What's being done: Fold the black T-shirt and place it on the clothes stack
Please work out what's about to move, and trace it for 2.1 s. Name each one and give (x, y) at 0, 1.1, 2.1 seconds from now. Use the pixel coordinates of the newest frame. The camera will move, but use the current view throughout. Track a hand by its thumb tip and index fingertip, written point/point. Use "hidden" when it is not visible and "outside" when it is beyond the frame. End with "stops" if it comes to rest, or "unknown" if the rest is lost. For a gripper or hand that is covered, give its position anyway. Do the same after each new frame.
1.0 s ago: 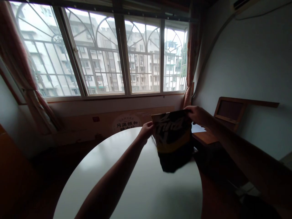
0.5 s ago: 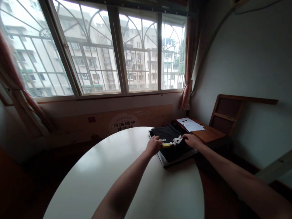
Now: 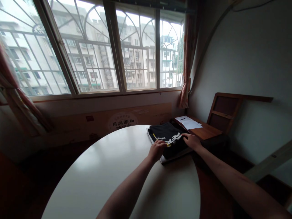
left hand: (164, 146)/(169, 148) (148, 187)/(153, 180) (135, 176)/(140, 176)
right hand: (184, 138)/(181, 135) (159, 141)/(160, 134) (156, 140)/(157, 133)

